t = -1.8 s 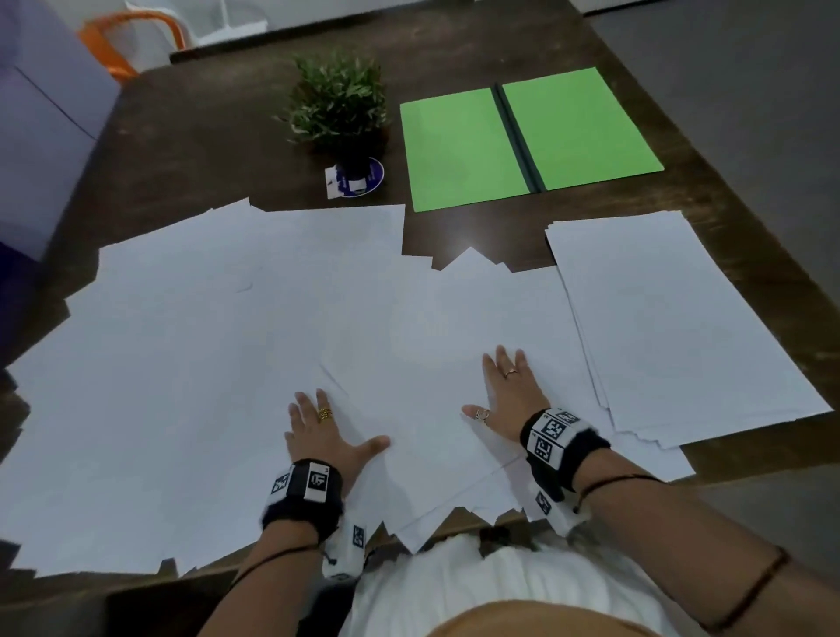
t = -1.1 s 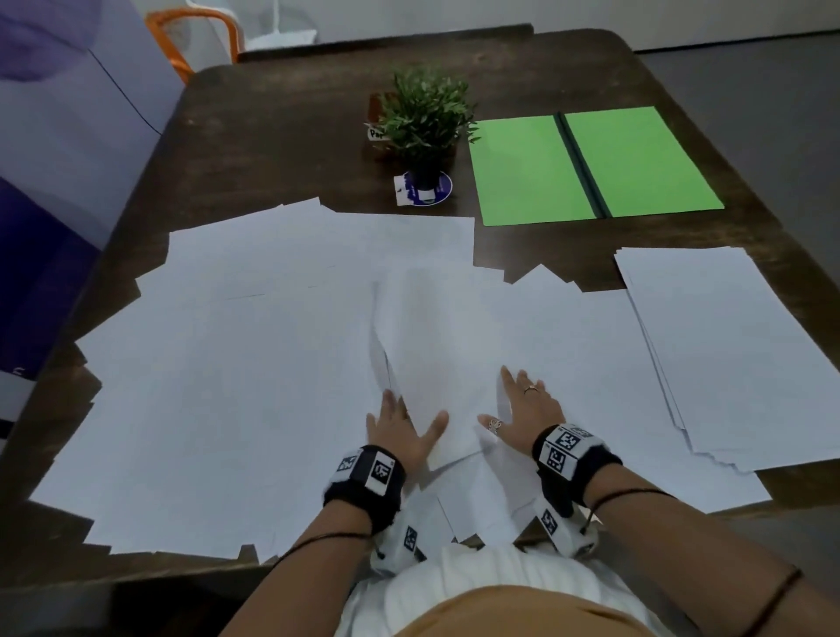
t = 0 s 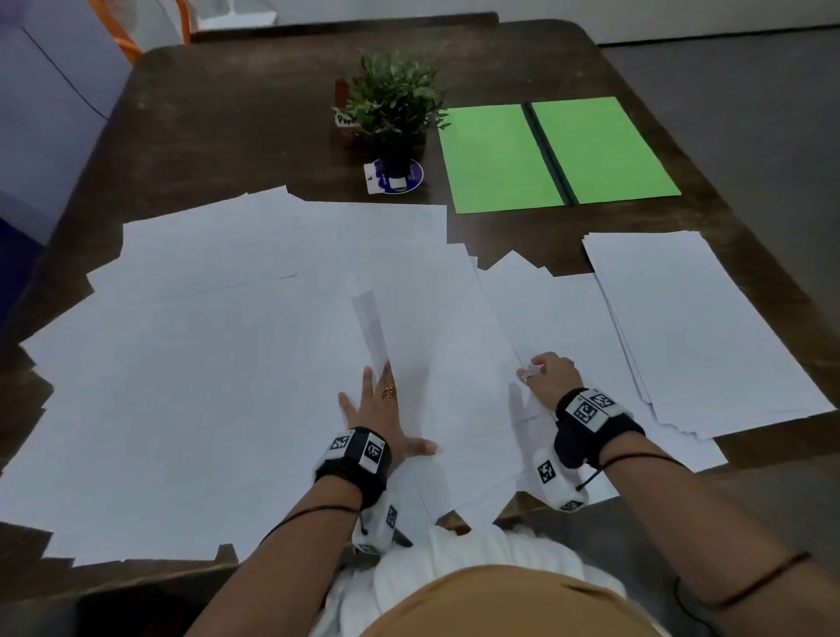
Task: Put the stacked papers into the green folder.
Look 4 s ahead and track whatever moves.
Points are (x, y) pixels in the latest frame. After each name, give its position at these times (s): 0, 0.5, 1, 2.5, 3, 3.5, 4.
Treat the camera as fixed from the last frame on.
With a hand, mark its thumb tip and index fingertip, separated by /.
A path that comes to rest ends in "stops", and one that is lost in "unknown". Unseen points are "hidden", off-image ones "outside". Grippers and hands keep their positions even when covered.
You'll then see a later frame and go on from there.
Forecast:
thin bunch of white sheets: (442, 355) (443, 351) (443, 339) (477, 361) (465, 345) (471, 336) (469, 379)
left hand: (441, 448)/(392, 361) (443, 448)/(395, 363) (445, 417)/(370, 332) (474, 384)/(429, 346) (463, 420)/(468, 398) (396, 308)/(377, 295) (411, 345)/(384, 361)
right hand: (521, 373)/(535, 365) (524, 354)/(533, 368) (496, 370)/(504, 378) (500, 344)/(488, 364) (503, 378)/(506, 357) (536, 341)/(532, 321) (521, 355)/(544, 356)

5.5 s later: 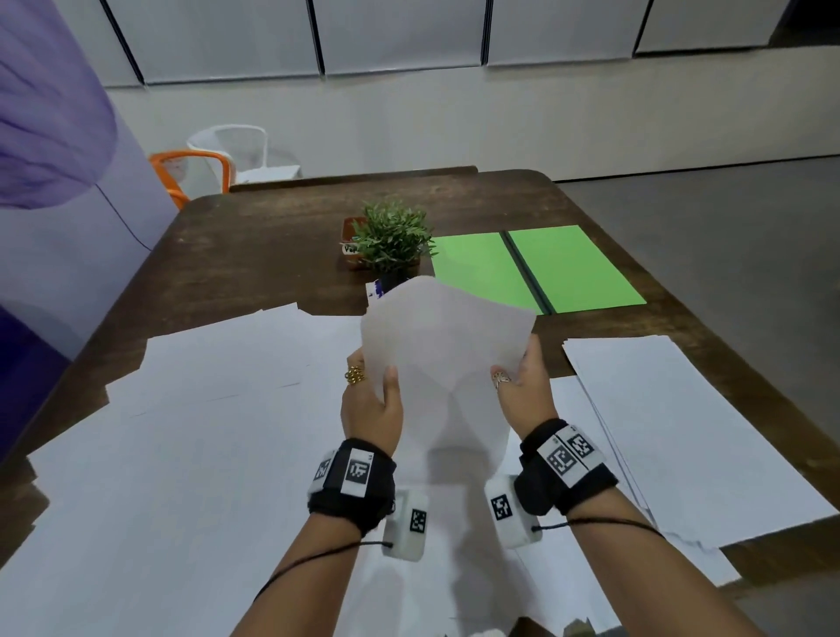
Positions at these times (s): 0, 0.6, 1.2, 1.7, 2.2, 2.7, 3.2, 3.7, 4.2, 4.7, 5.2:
stack of white papers: (689, 431) (689, 431) (689, 431) (689, 431) (716, 395) (712, 386) (701, 268) (657, 326) (701, 296) (680, 336) (682, 314)
thin bunch of white sheets: (446, 374) (452, 379) (646, 393) (666, 417) hidden hidden hidden hidden hidden hidden hidden
left hand: (388, 364)/(372, 348) (399, 413)/(382, 402) (595, 422)/(586, 418) (640, 431)/(600, 421) (626, 417)/(618, 424) (622, 411)/(605, 401) (571, 334)/(551, 319) (543, 324)/(530, 314) (580, 290)/(552, 292) (561, 318)/(530, 307) (557, 312)/(533, 304)
right hand: (498, 372)/(503, 334) (517, 411)/(515, 382) (726, 420)/(721, 396) (737, 416)/(768, 429) (725, 422)/(746, 435) (716, 416)/(730, 416) (665, 342)/(685, 326) (632, 354)/(677, 325) (659, 310)/(676, 300) (643, 334)/(677, 306) (654, 320)/(679, 293)

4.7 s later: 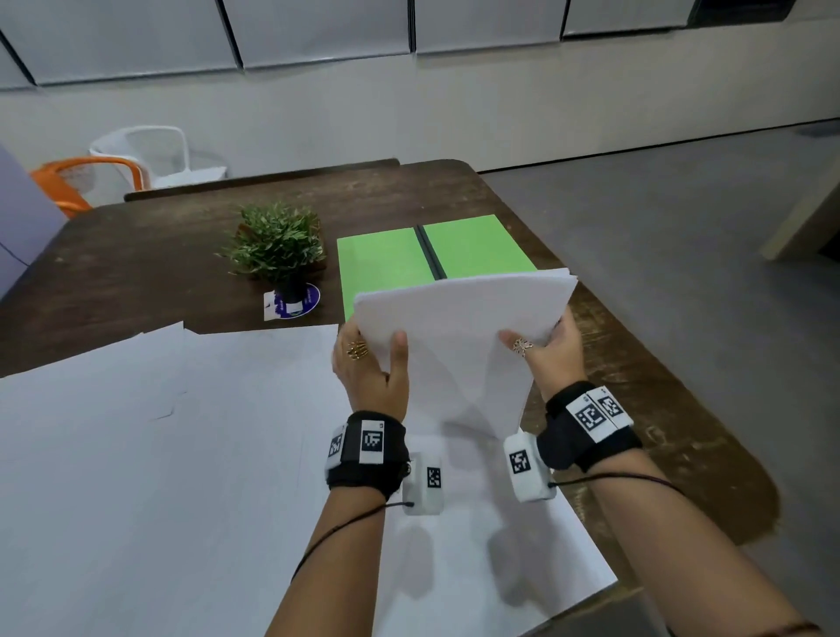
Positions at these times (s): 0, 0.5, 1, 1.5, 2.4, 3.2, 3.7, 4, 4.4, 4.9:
stack of white papers: (458, 352) (460, 326) (455, 358) (452, 358) (461, 314) (448, 348) (456, 342) (488, 325) (559, 381) (564, 398)
left hand: (397, 327)/(372, 316) (398, 321)/(377, 313) (386, 330)/(363, 325) (356, 297)/(371, 299) (393, 286)/(375, 264) (388, 342)/(364, 331) (398, 372)/(377, 352) (425, 352)/(398, 325) (520, 387)/(503, 388) (458, 413)/(428, 378)
right hand: (497, 336)/(529, 302) (505, 319)/(525, 290) (493, 333)/(532, 305) (542, 270)/(527, 279) (512, 273)/(553, 256) (494, 351)/(511, 318) (502, 380)/(509, 339) (544, 344)/(557, 313) (604, 355)/(601, 336) (533, 381)/(532, 357)

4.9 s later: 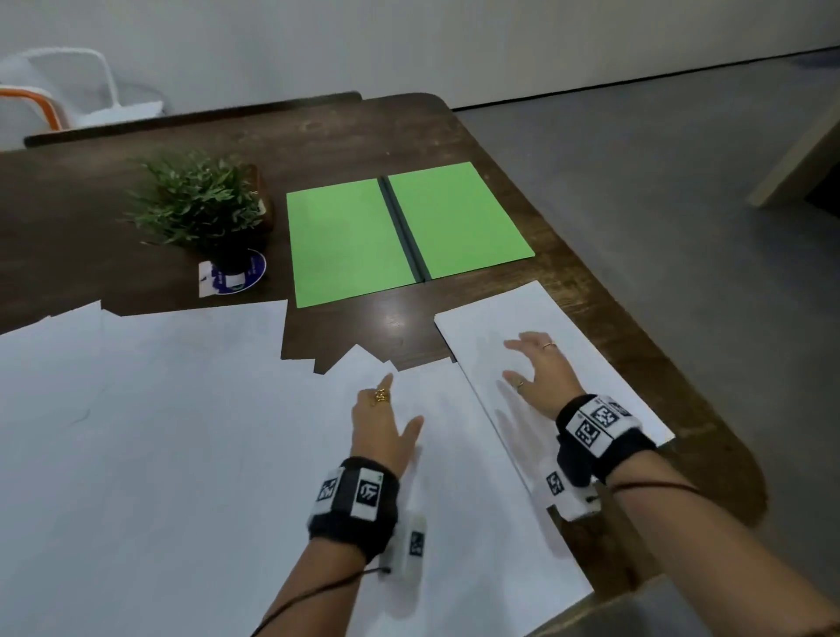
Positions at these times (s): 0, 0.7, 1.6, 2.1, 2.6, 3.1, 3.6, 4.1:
bunch of white sheets: hidden (281, 546) (304, 545) (300, 552) (278, 558) (274, 550) (288, 544) (268, 545)
left hand: (419, 412)/(385, 371) (209, 584)/(132, 533) (213, 572)/(183, 530) (196, 557)/(198, 521) (186, 583)/(110, 551) (167, 594)/(36, 609) (192, 554)/(182, 529) (200, 545)/(138, 548)
right hand: (506, 372)/(506, 342) (285, 515)/(335, 441) (345, 497)/(408, 457) (353, 502)/(406, 474) (298, 524)/(373, 479) (279, 561)/(361, 485) (252, 577)/(330, 485) (315, 524)/(377, 489)

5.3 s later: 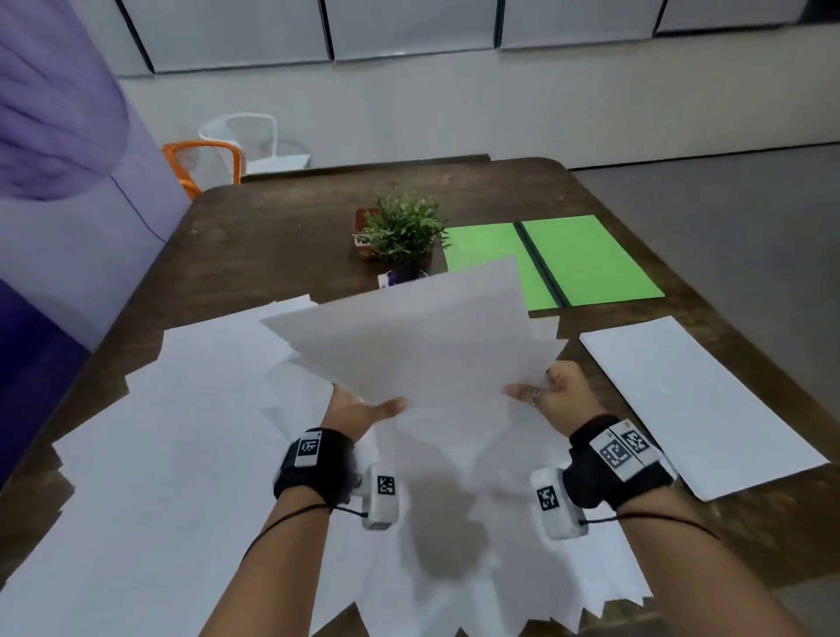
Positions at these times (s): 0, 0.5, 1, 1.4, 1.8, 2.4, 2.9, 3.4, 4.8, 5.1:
bunch of white sheets: (440, 355) (455, 342) (472, 329) (485, 290) (454, 339) (445, 366) (454, 358) (461, 368) (487, 312) (482, 290)

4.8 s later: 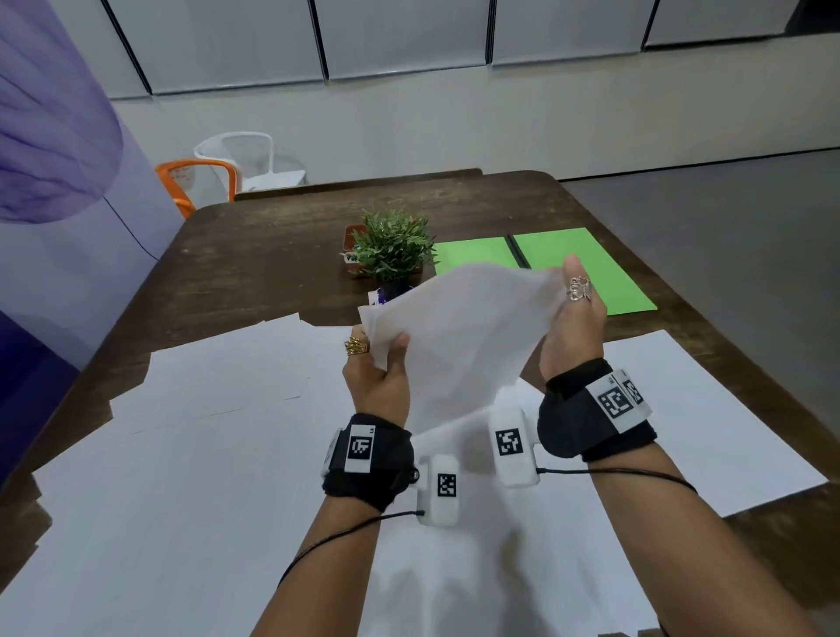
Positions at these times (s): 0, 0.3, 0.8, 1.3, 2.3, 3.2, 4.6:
bunch of white sheets: (466, 339) (462, 316) (481, 389) (492, 376) (483, 375) (710, 407) (583, 425)
left hand: (401, 330)/(384, 320) (402, 315)/(382, 304) (409, 369)/(413, 363) (423, 368)/(406, 362) (414, 387)/(401, 379) (644, 419)/(613, 397) (268, 624)/(221, 572)
right hand: (561, 255)/(542, 281) (497, 324)/(535, 268) (503, 363)/(508, 350) (513, 361)/(526, 341) (523, 364)/(521, 340) (775, 428)/(765, 417) (336, 613)/(339, 552)

